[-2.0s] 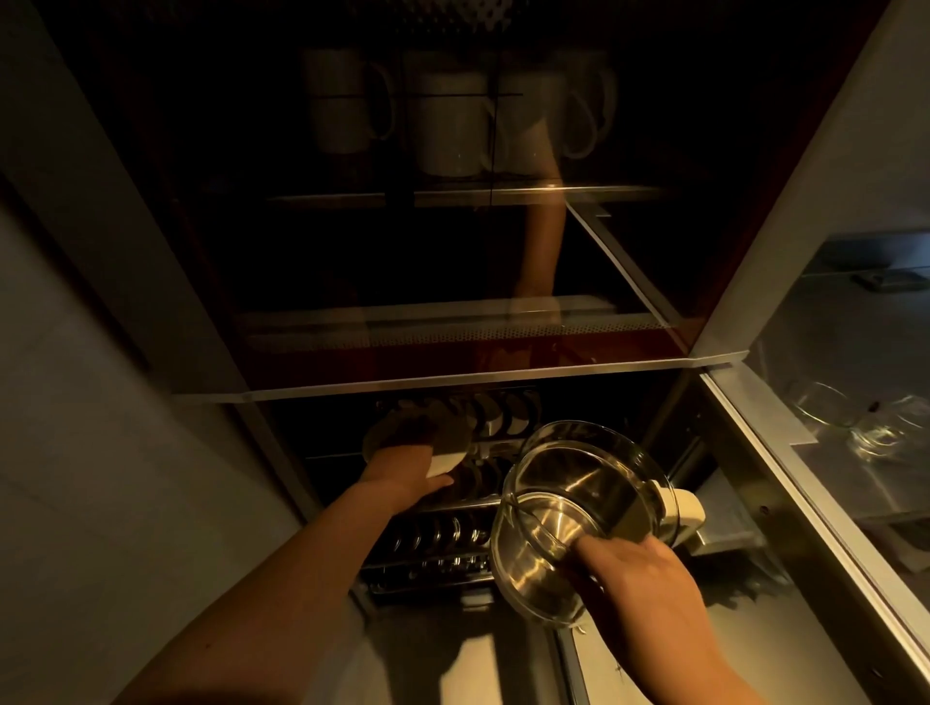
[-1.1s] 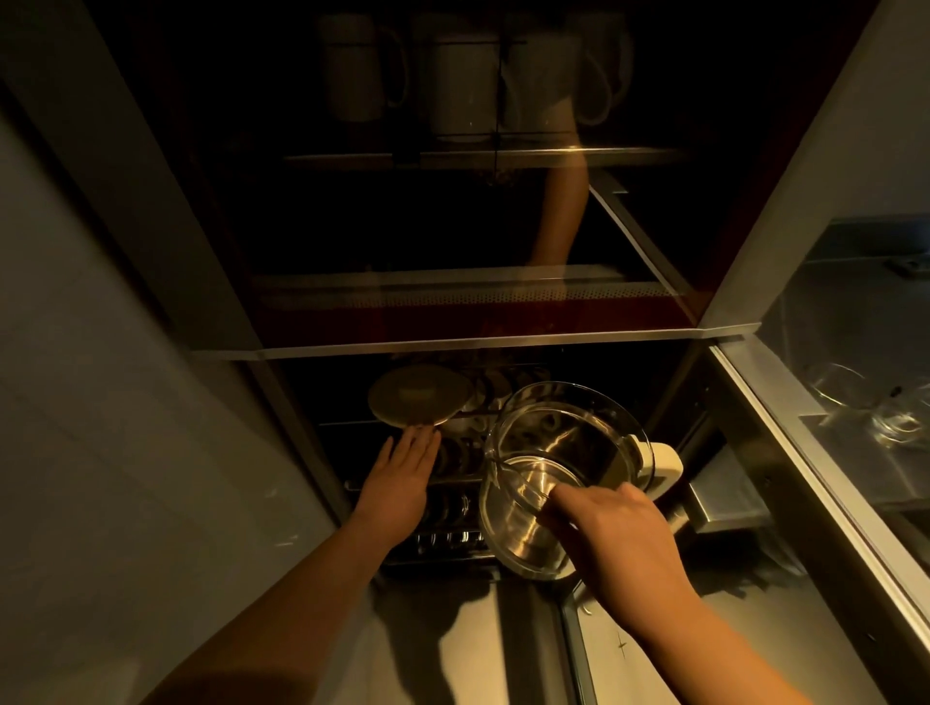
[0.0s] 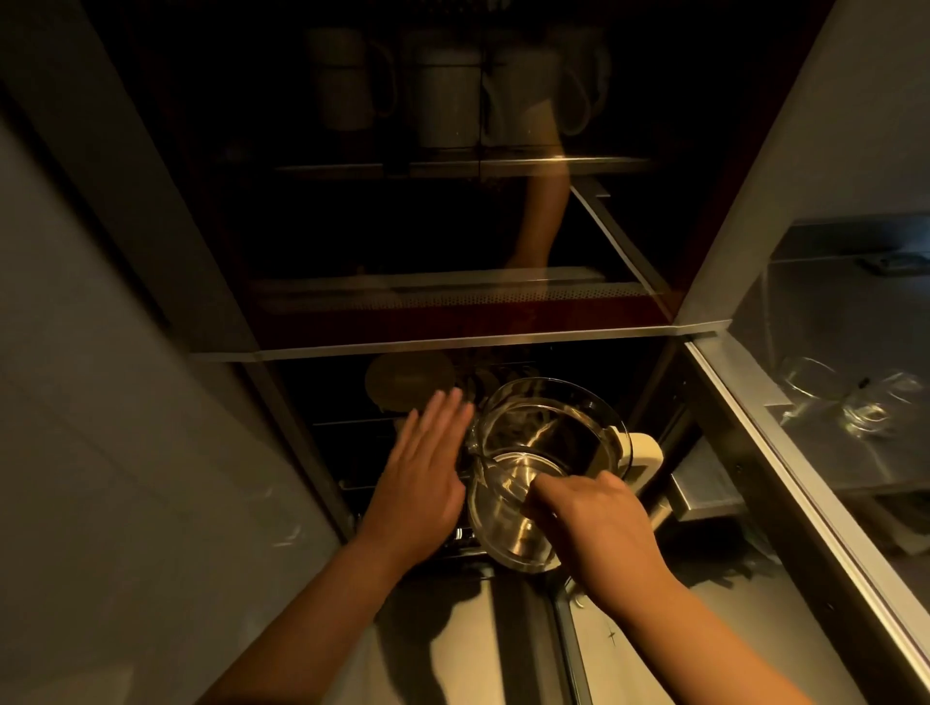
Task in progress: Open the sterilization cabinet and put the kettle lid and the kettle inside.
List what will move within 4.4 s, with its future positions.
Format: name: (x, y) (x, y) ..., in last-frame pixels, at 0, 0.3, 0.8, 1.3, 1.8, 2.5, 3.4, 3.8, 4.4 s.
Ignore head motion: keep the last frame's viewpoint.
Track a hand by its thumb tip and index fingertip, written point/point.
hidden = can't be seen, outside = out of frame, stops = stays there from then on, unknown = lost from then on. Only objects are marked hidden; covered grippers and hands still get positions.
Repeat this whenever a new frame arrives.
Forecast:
glass kettle with cream handle: (543, 467) (535, 473) (571, 508) (588, 531) (576, 525) (573, 586) (573, 576) (557, 514) (571, 596)
left hand: (456, 462)/(462, 394) (512, 538)/(522, 491) (524, 507)/(565, 526) (518, 518)/(539, 516) (554, 557)/(581, 560) (497, 496)/(524, 490) (613, 621)/(589, 464) (543, 618)/(568, 513) (574, 577)/(630, 498)
right hand: (529, 527)/(529, 513) (516, 546)/(516, 523) (564, 545)/(557, 494) (753, 582)/(695, 571) (770, 588)/(702, 568) (769, 621)/(731, 592) (638, 655)/(608, 587) (600, 606)/(614, 528) (623, 638)/(618, 539)

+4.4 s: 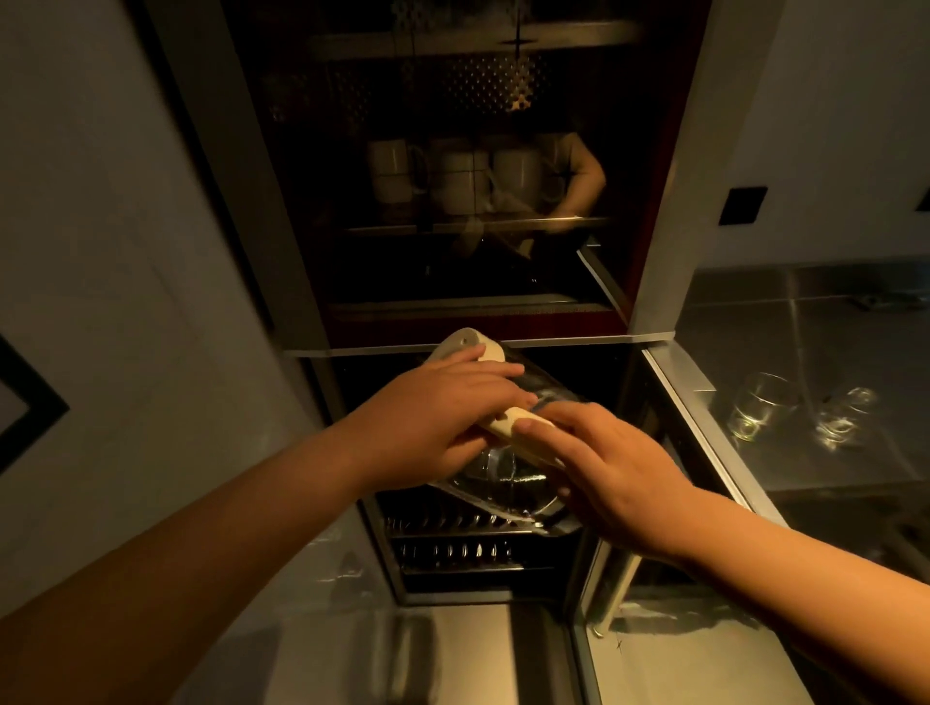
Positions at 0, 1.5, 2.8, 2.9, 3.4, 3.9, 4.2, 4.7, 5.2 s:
glass kettle with cream handle: (506, 443) (522, 403) (541, 390) (539, 388) (543, 382) (539, 382) (534, 379) (528, 373) (530, 372)
left hand: (506, 432)/(541, 396) (540, 430)/(581, 417) (553, 410)/(585, 405) (552, 405)/(584, 399) (542, 396)/(577, 381) (542, 433)/(556, 387) (544, 427)/(553, 382) (542, 420)/(548, 378) (546, 432)/(551, 391)
right hand: (539, 477)/(522, 400) (545, 461)/(540, 432) (553, 433)/(557, 423) (553, 436)/(557, 416) (550, 443)/(553, 404) (541, 424)/(563, 395) (538, 415)/(560, 393) (531, 407)/(556, 383) (526, 421)/(551, 393)

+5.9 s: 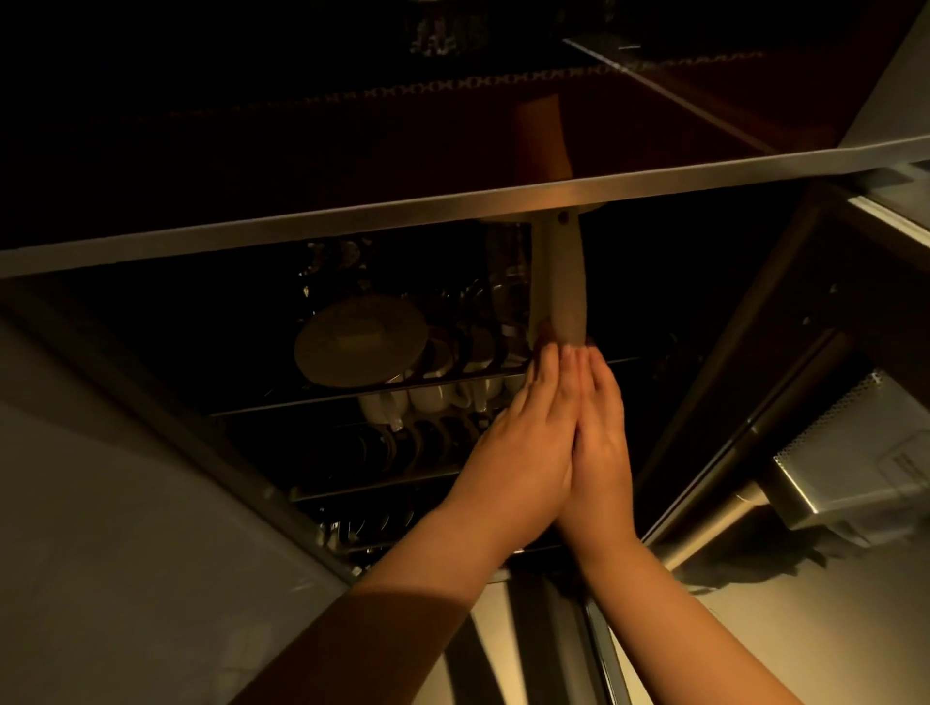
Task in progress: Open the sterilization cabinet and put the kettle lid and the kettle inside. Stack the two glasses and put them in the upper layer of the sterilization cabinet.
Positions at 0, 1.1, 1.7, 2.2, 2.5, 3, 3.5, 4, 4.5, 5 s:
glass kettle with cream handle: (541, 283) (596, 285) (596, 285) hidden hidden hidden hidden hidden hidden hidden
left hand: (569, 425)/(572, 347) (870, 353)/outside outside outside outside outside outside outside outside outside
right hand: (528, 417)/(575, 349) (832, 407)/outside outside outside outside outside outside outside outside outside

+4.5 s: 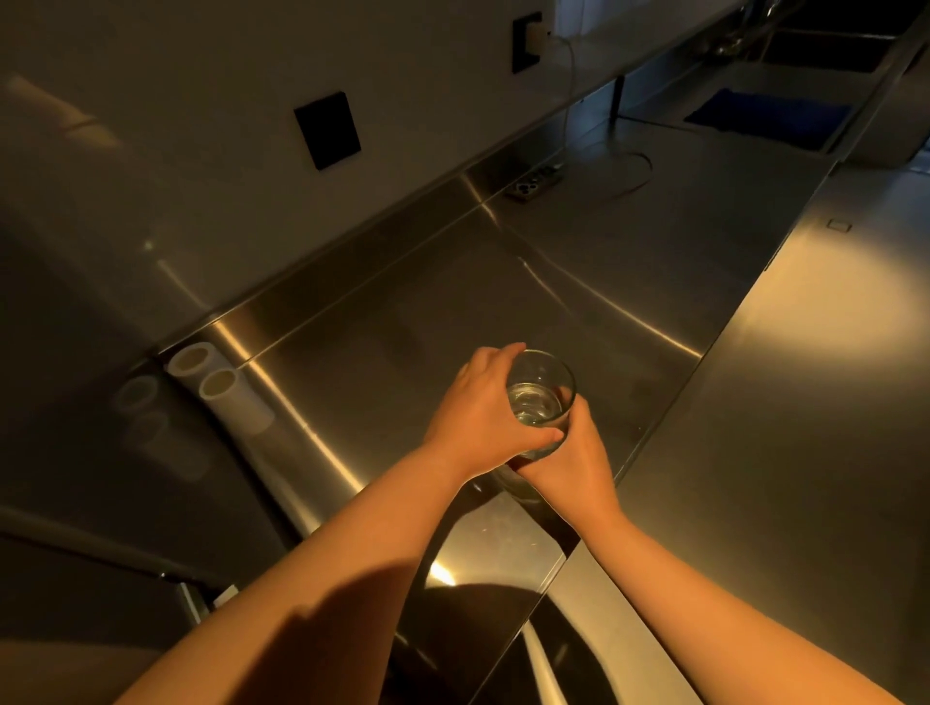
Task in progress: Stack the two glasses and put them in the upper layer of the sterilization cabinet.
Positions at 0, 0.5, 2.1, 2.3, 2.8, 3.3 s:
tall clear drinking glass: (539, 390) (566, 308) hidden hidden hidden hidden
short clear glass with dark sticker: (541, 433) (553, 373) hidden hidden hidden hidden
left hand: (563, 431)/(525, 338) (592, 428)/(492, 269) unknown
right hand: (492, 448)/(536, 389) (509, 410)/(567, 306) unknown

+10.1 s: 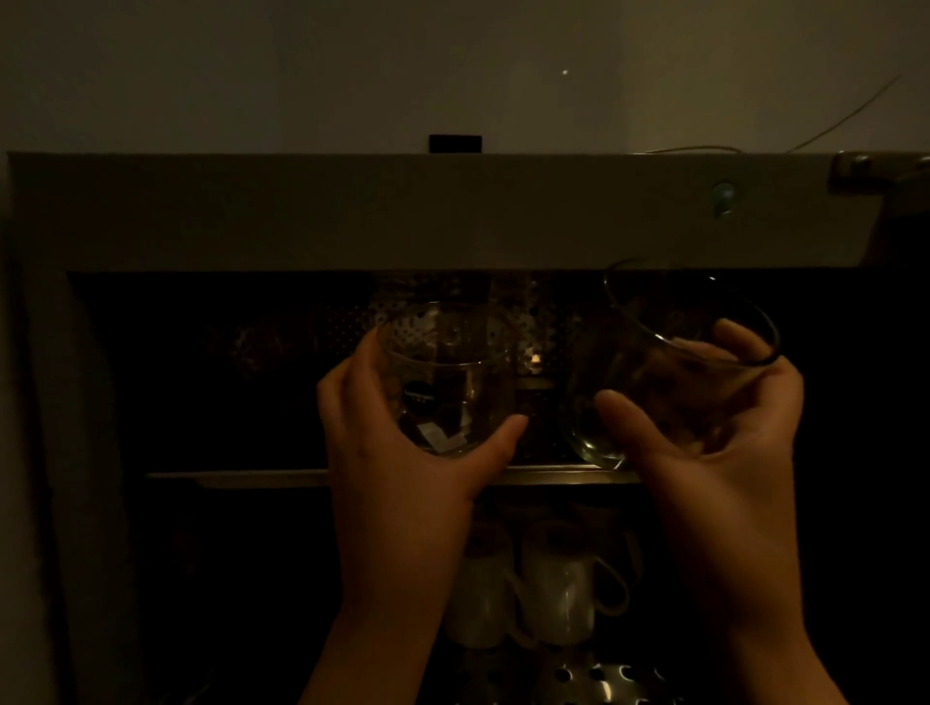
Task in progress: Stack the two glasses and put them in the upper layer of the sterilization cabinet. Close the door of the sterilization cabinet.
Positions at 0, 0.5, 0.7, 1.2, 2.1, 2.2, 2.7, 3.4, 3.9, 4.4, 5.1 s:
tall clear drinking glass: (668, 363) (672, 368) (662, 365) (632, 378) (606, 383) (606, 382) (608, 395) stops
short clear glass with dark sticker: (448, 381) (458, 376) (463, 375) (458, 381) (459, 399) (459, 400) (456, 411) hidden hidden hidden hidden
left hand: (530, 431)/(394, 317) (538, 425)/(407, 323) (542, 424)/(409, 325) (531, 419)/(389, 334) (520, 422)/(408, 387) (518, 422)/(408, 385) (517, 431)/(385, 369) unknown
right hand: (619, 421)/(716, 312) (599, 426)/(719, 332) (587, 420)/(714, 336) (565, 415)/(692, 338) (558, 400)/(651, 371) (558, 399)/(648, 370) (614, 466)/(689, 390) unknown

